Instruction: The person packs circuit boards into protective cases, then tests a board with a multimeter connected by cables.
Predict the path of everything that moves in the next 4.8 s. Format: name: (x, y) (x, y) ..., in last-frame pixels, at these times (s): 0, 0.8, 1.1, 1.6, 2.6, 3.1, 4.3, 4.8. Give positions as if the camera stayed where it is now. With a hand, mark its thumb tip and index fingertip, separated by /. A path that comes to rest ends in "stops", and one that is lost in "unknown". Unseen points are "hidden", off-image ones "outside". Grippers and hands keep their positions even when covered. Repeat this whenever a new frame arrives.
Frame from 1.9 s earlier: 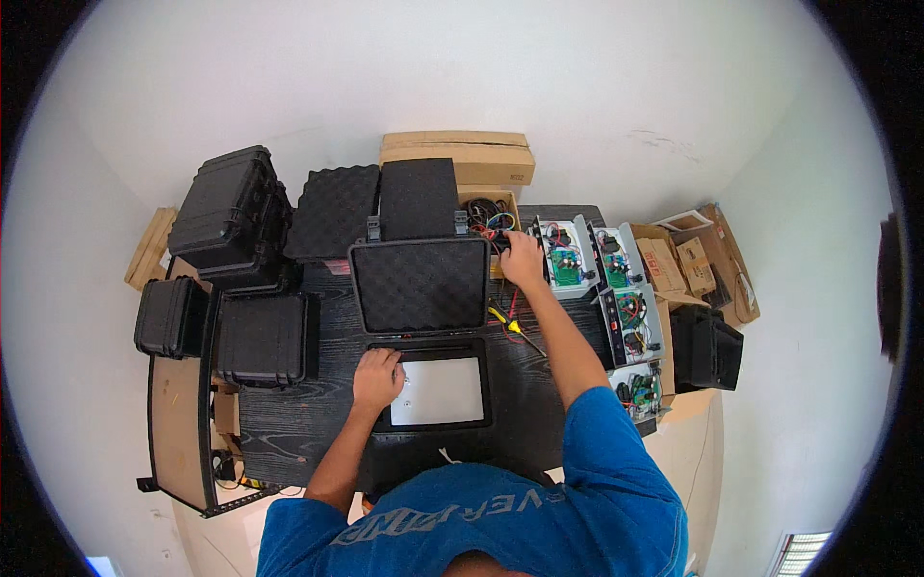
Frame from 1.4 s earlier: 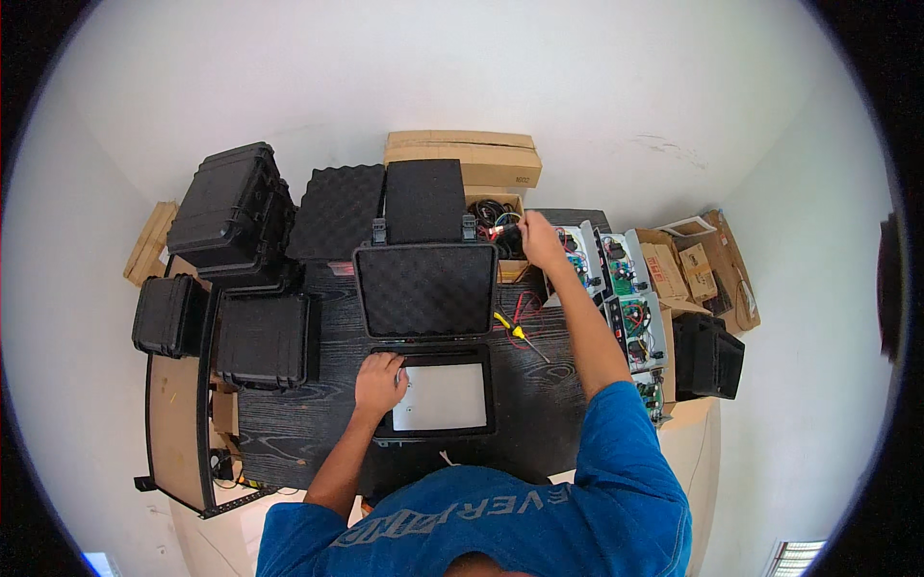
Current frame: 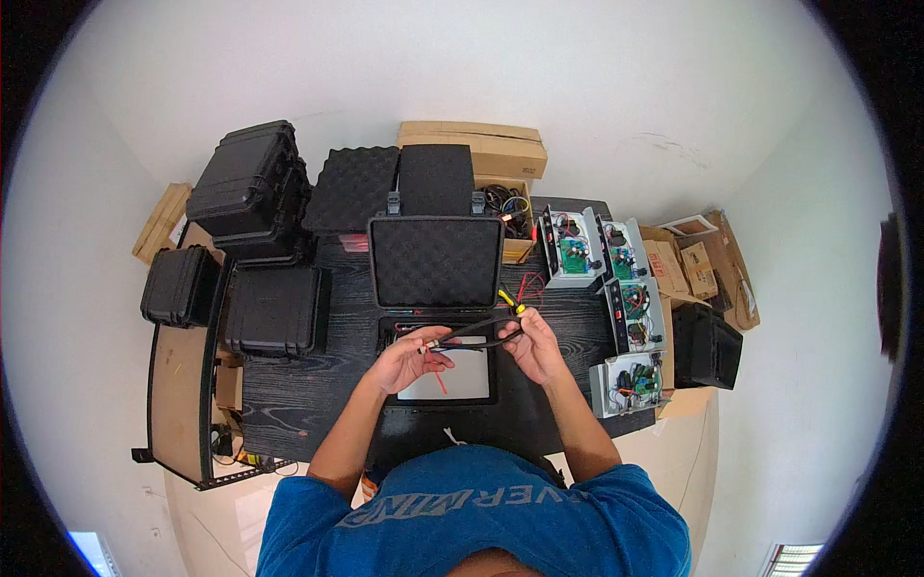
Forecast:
black cable with metal connector and red lead: (474, 335) (458, 346) (452, 349) (445, 369) (420, 329) (424, 328) (426, 319) (435, 317)
left hand: (421, 337)/(448, 331) (411, 327)/(415, 324) (425, 346)/(425, 320) (435, 359)/(433, 351) (413, 339)/(413, 324) (408, 336)/(406, 326) (412, 343)/(410, 322) (422, 344)/(421, 322)
right hand: (526, 317)/(524, 318) (492, 339)/(480, 339) (484, 352)/(475, 349) (451, 388)/(447, 355) (440, 338)/(437, 326) (457, 330)/(458, 322) (452, 347)/(442, 326) (459, 347)/(448, 327)

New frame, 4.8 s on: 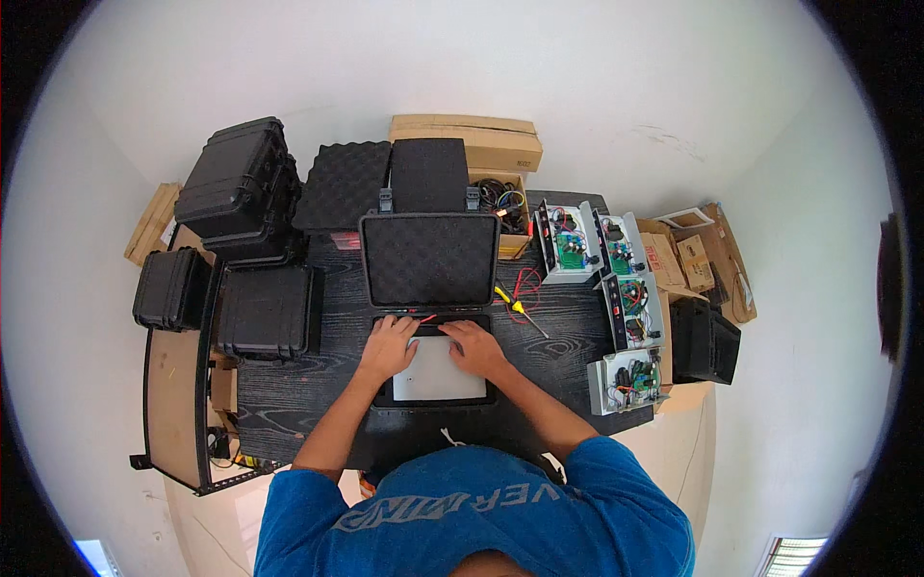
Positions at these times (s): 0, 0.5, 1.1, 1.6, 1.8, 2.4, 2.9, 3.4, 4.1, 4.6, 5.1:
black cable with metal connector and red lead: (430, 326) (441, 369) stops
red and black test leads with alligator clips: hidden hidden (537, 253) (484, 321) (468, 340) (456, 329) (433, 315) (428, 320) (452, 346) (425, 342) (445, 352)
left hand: (417, 344)/(416, 321) (421, 348)/(416, 326) (422, 348)/(418, 324) (461, 327)/(461, 299) (462, 332)/(469, 323) (442, 325)/(463, 348) (398, 302)/(429, 281) (404, 309)/(408, 275) (454, 335)/(473, 318) (406, 319)/(440, 323) (445, 328)/(466, 317)
right hand: (454, 346)/(443, 326) (504, 277)/(505, 270) (526, 251)/(530, 243) (488, 322)/(483, 312) (481, 321)/(476, 313) (470, 314)/(464, 308) (486, 302)/(490, 303) (478, 340)/(478, 337) (474, 350)/(476, 348) (481, 346)/(482, 344) (464, 368)/(457, 356)

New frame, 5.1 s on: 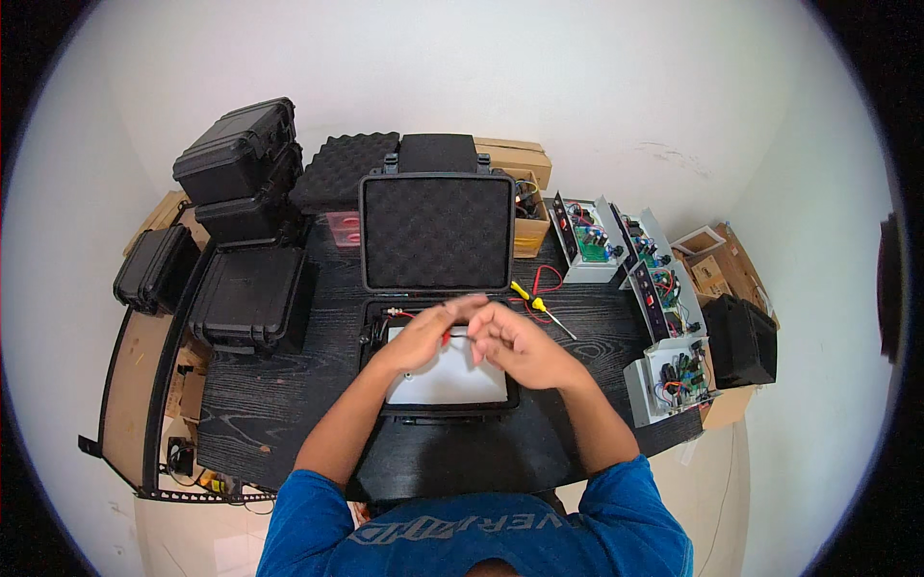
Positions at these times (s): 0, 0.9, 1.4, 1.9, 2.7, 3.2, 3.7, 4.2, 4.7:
red and black test leads with alligator clips: (453, 333) (450, 350) (432, 305) (436, 284) (415, 296) (426, 303) (423, 303) (432, 331) (433, 354)
left hand: (453, 302)/(480, 297) (448, 332)/(471, 379) (395, 294)/(418, 335) (370, 281)/(389, 314) (370, 291)/(392, 325) (393, 301)/(415, 334) (399, 307)/(425, 335) (414, 322)/(437, 357) (430, 337)/(452, 377)
right hand: (478, 351)/(469, 334) (472, 327)/(470, 326) (508, 294)/(510, 309) (552, 270)/(550, 274) (546, 298)/(566, 311) (506, 228)/(506, 240) (574, 203)/(572, 216) (543, 292)/(545, 285) (458, 328)/(451, 318)

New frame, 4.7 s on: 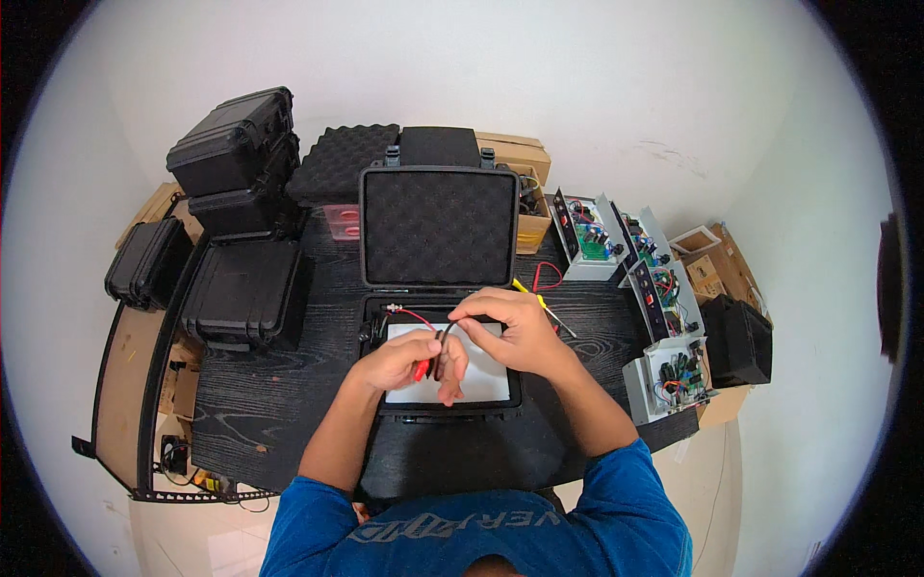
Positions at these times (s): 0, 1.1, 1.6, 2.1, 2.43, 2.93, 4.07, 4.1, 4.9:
red and black test leads with alligator clips: (437, 353) (420, 312) (452, 326) (436, 355) (415, 331) (403, 304) (377, 314) (380, 311) (380, 298)
left hand: (436, 336)/(457, 377) (377, 283)/(400, 242) (449, 326)/(469, 323) (439, 345)/(460, 387) (394, 329)/(411, 380) (354, 303)/(374, 348) (347, 312)/(385, 338) (346, 314)/(382, 345) (323, 302)/(339, 338)
right hand: (464, 327)/(457, 316) (487, 335)/(481, 347) (469, 325)/(459, 343) (468, 331)/(462, 322) (488, 320)/(484, 321) (528, 298)/(535, 326) (466, 314)/(460, 313) (466, 318)/(458, 319) (497, 320)/(500, 344)

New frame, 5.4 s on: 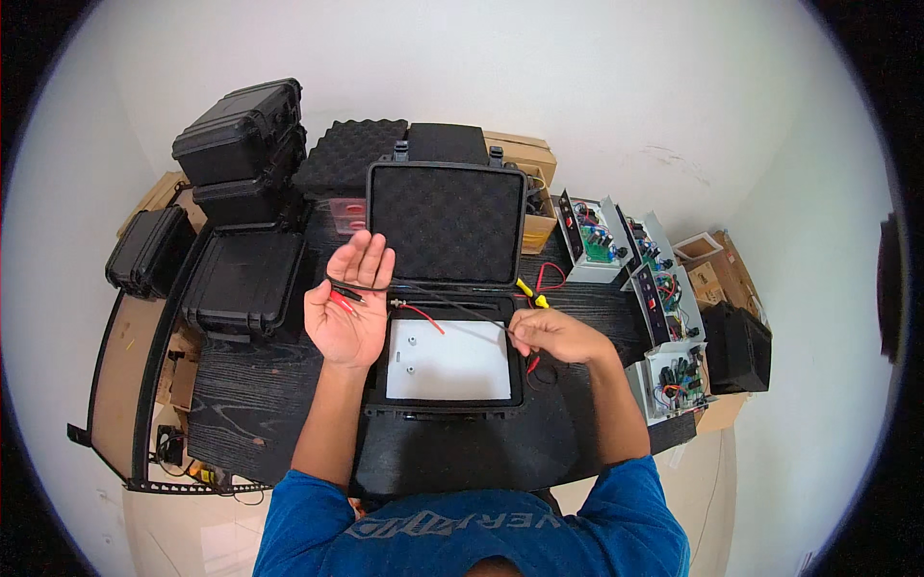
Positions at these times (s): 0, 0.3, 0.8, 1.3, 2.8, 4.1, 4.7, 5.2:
red and black test leads with alligator clips: (378, 293) (393, 322) (397, 300) (444, 334) (452, 336) (453, 337) (429, 341) (447, 361)
left hand: (322, 280)/(348, 252) (361, 296)/(395, 322) (369, 281)/(405, 279) (447, 338)/(454, 360) (461, 345)/(466, 368) (460, 347)/(466, 350) (404, 333)/(419, 379) (443, 374)/(437, 404)
right hand: (516, 334)/(522, 351) (462, 325)/(454, 285) (440, 331)/(436, 339) (464, 312)/(463, 324) (468, 321)/(467, 319) (477, 321)/(477, 337) (465, 332)/(460, 329) (466, 312)/(457, 331)

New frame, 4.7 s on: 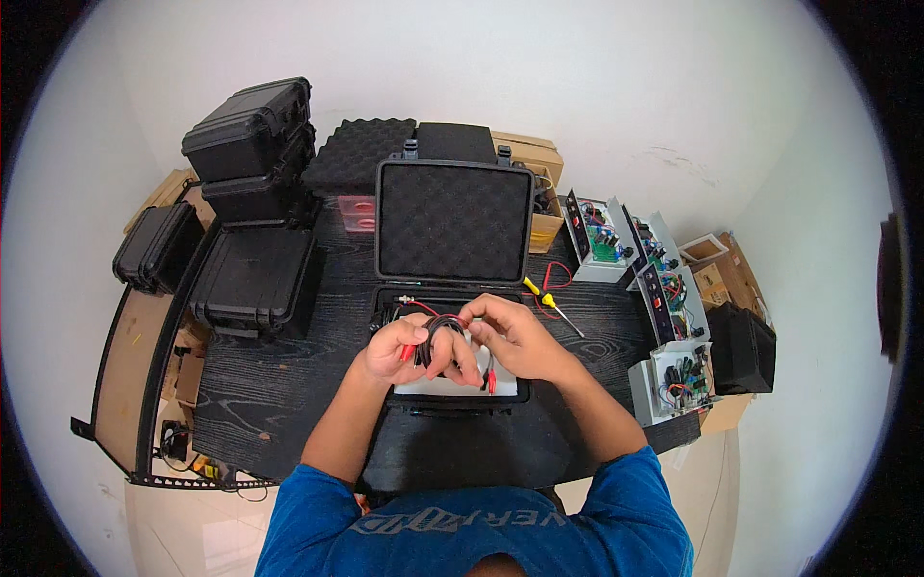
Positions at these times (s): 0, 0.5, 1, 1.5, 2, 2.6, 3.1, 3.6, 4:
red and black test leads with alligator clips: (437, 336) (455, 356) (404, 306) (414, 300) (456, 346) (450, 344) (364, 347) (372, 367) (372, 369)
left hand: (413, 327)/(427, 374) (452, 368)/(445, 398) (372, 277)/(400, 291) (391, 273)/(427, 265) (451, 306)/(480, 350) (449, 326)/(451, 361) (375, 364)/(358, 333) (387, 383)/(371, 351) (380, 381)/(366, 351)
right hand: (473, 328)/(468, 325) (475, 307)/(465, 327) (468, 326)/(457, 320) (466, 335)/(456, 326) (456, 330)/(465, 280) (467, 344)/(452, 324) (383, 337)/(368, 323) (385, 360)/(370, 345) (386, 362)/(374, 348)

